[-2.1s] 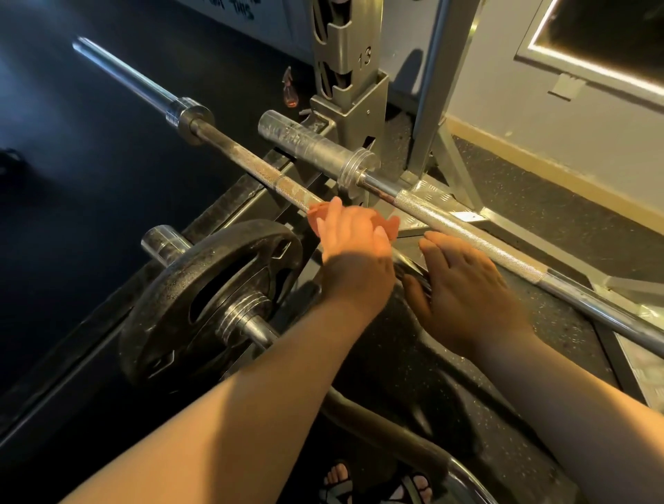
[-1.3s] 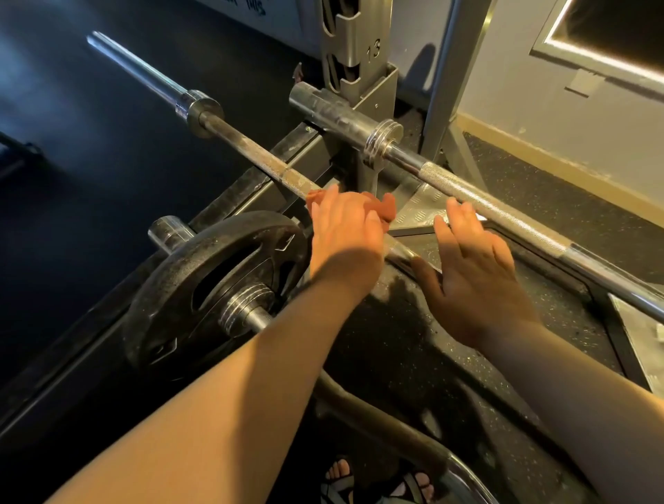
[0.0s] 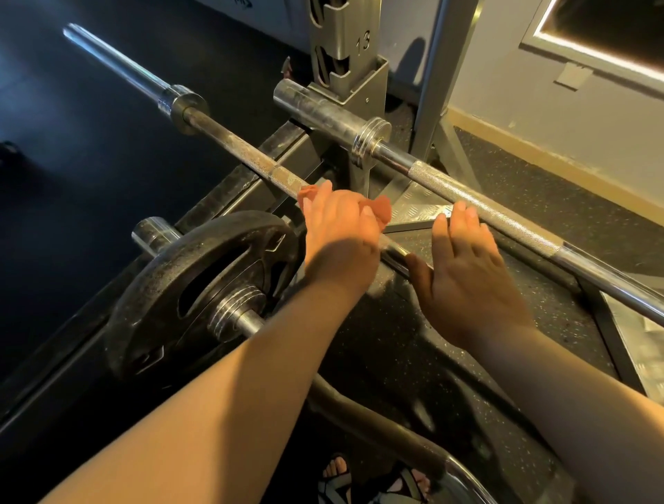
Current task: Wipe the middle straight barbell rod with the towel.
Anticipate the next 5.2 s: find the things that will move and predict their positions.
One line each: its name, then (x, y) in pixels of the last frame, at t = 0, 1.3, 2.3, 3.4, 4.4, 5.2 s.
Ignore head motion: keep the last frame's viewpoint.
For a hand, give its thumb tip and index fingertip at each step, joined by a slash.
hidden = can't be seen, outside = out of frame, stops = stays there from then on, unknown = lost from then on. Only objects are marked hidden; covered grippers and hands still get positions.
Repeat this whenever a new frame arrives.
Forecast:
small red-orange towel: (348, 205) (345, 203) (339, 198) (315, 185) (322, 185) (316, 176)
left hand: (364, 213)/(368, 215) (364, 210)/(364, 212) (356, 197)/(360, 198) (323, 179)/(322, 171) (331, 180)/(322, 164) (319, 179)/(323, 166)
right hand: (412, 254)/(443, 214) (408, 253)/(437, 220) (370, 212)/(396, 175) (367, 218)/(373, 185) (371, 218)/(381, 213) (392, 200)/(404, 192)

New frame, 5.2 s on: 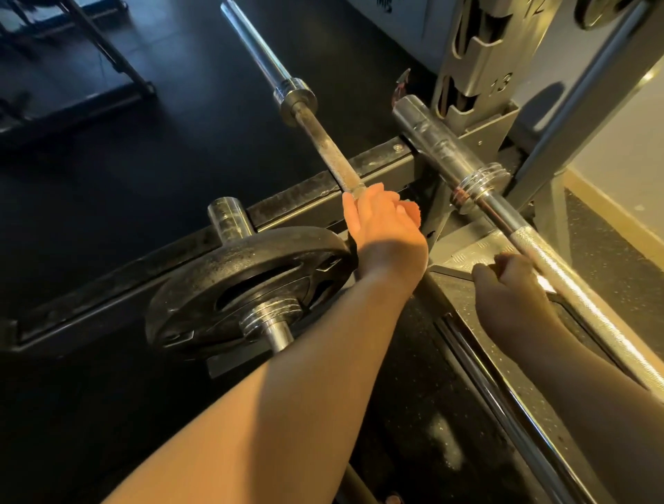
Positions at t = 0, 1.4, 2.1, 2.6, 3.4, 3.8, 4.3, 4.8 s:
small red-orange towel: (396, 210) (402, 227) (391, 202) (383, 196) (368, 187) (379, 177) (388, 202) (408, 250)
left hand: (398, 214)/(408, 203) (409, 230)/(398, 212) (397, 210)/(367, 171) (375, 200)/(356, 153) (384, 196)/(380, 206) (383, 168)/(379, 179) (400, 209)/(402, 220) (433, 254)/(430, 265)
right hand: (471, 264)/(486, 258) (404, 289)/(425, 238) (414, 285)/(424, 247) (410, 286)/(425, 252) (414, 277)/(449, 255) (419, 268)/(468, 240) (437, 260)/(461, 246) (433, 261)/(448, 269)

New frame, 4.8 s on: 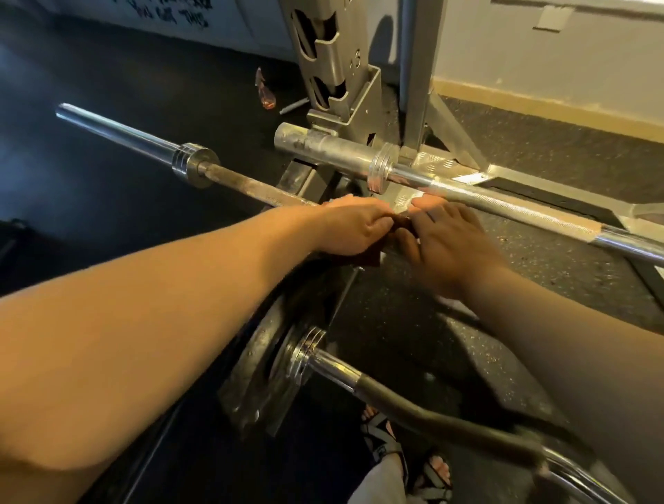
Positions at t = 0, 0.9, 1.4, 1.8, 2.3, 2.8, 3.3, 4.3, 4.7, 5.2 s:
small red-orange towel: (371, 231) (362, 227) (356, 225) (352, 229) (393, 248) (442, 271) (451, 277) (473, 282) (514, 285) outside
left hand: (392, 222)/(394, 231) (397, 232)/(399, 230) (378, 225)/(375, 228) (388, 219)/(380, 198) (371, 215)/(374, 195) (403, 207)/(417, 215) (424, 197)/(425, 193) (439, 215)/(454, 190) (443, 223)/(460, 198) (450, 226)/(461, 207)
right hand: (397, 228)/(408, 225) (406, 225)/(408, 224) (411, 234)/(414, 209) (391, 242)/(392, 222) (388, 248)/(402, 236) (452, 293)/(458, 278) (462, 280)/(469, 276) (473, 268)/(490, 279) (491, 272)/(499, 285) outside

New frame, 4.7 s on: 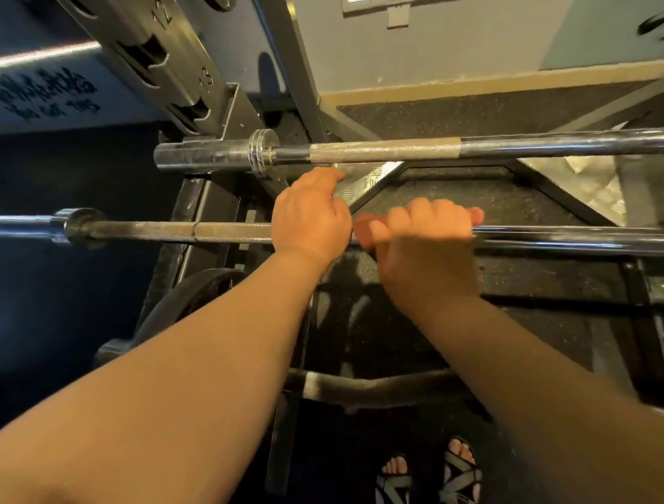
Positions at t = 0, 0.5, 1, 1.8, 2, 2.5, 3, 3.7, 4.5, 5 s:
small red-orange towel: (410, 227) (578, 231) (549, 237) (554, 238) (657, 241) outside outside outside outside outside
left hand: (330, 195)/(338, 168) (337, 195)/(345, 176) (337, 195)/(344, 206) (478, 201)/(466, 215) (484, 202)/(472, 225) (488, 199)/(474, 225) outside/(646, 218) (657, 208)/(646, 233) outside outside
right hand: (383, 221)/(401, 233) (593, 215)/(584, 244) (569, 227)/(559, 237) (571, 226)/(558, 229) outside outside outside outside outside outside

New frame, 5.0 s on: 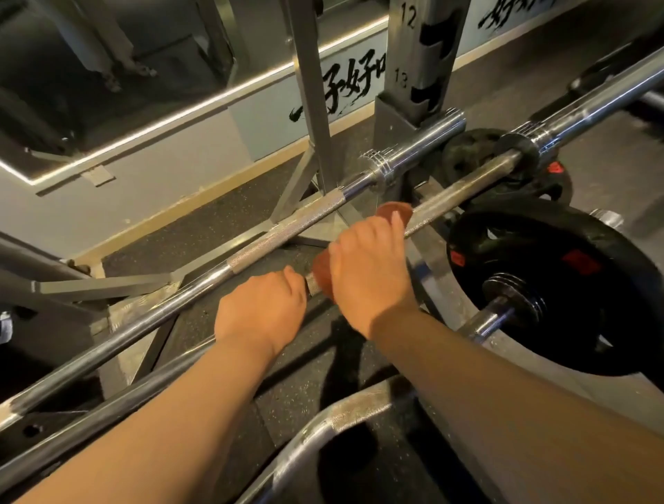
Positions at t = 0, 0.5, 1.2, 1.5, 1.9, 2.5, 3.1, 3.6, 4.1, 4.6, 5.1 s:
small red-orange towel: (358, 249) (379, 232) (337, 264) (375, 236) (398, 224) (411, 216) (417, 216) (461, 188) (415, 213) (414, 222) (465, 169)
left hand: (285, 270)/(286, 293) (280, 274)/(283, 297) (282, 266)/(282, 293) (301, 271)/(292, 286) (306, 277)/(298, 287) (329, 254)/(327, 272) (360, 215)/(358, 248) (358, 216)/(359, 256) (359, 219)/(360, 251) stops
right hand: (337, 264)/(346, 253) (354, 257)/(360, 239) (331, 289)/(326, 265) (344, 246)/(351, 242) (374, 243)/(377, 231) (375, 229)/(378, 222) (405, 217)/(398, 216) (457, 182)/(440, 185) (394, 214)/(390, 216) (395, 221)/(381, 219) (455, 177)/(447, 180)

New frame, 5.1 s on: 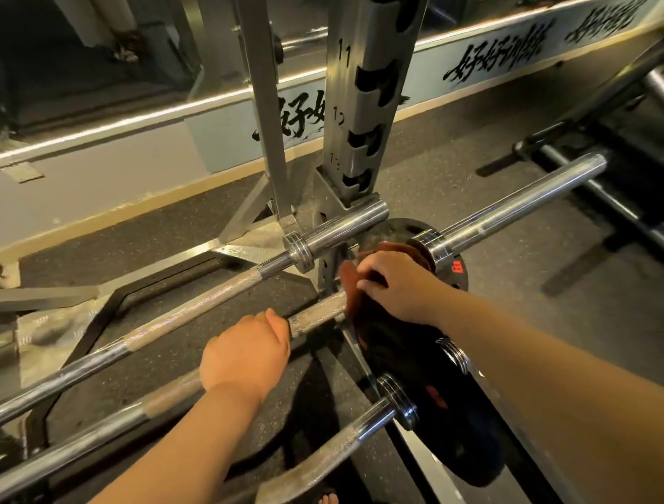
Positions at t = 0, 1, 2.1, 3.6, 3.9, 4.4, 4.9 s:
small red-orange towel: (371, 272) (423, 232) (431, 250) (483, 224) (520, 195) (509, 197) (485, 215)
left hand: (269, 312)/(268, 334) (338, 283)/(329, 281) (379, 269)/(371, 259) (440, 227)/(437, 223) (441, 231)/(435, 222) (444, 233)/(439, 226) (454, 218)/(442, 226)
right hand: (361, 280)/(357, 277) (429, 232)/(429, 225) (430, 278)/(413, 245) (464, 235)/(449, 225) (515, 205)/(506, 196) (507, 210)/(495, 200) (481, 234)/(470, 215)

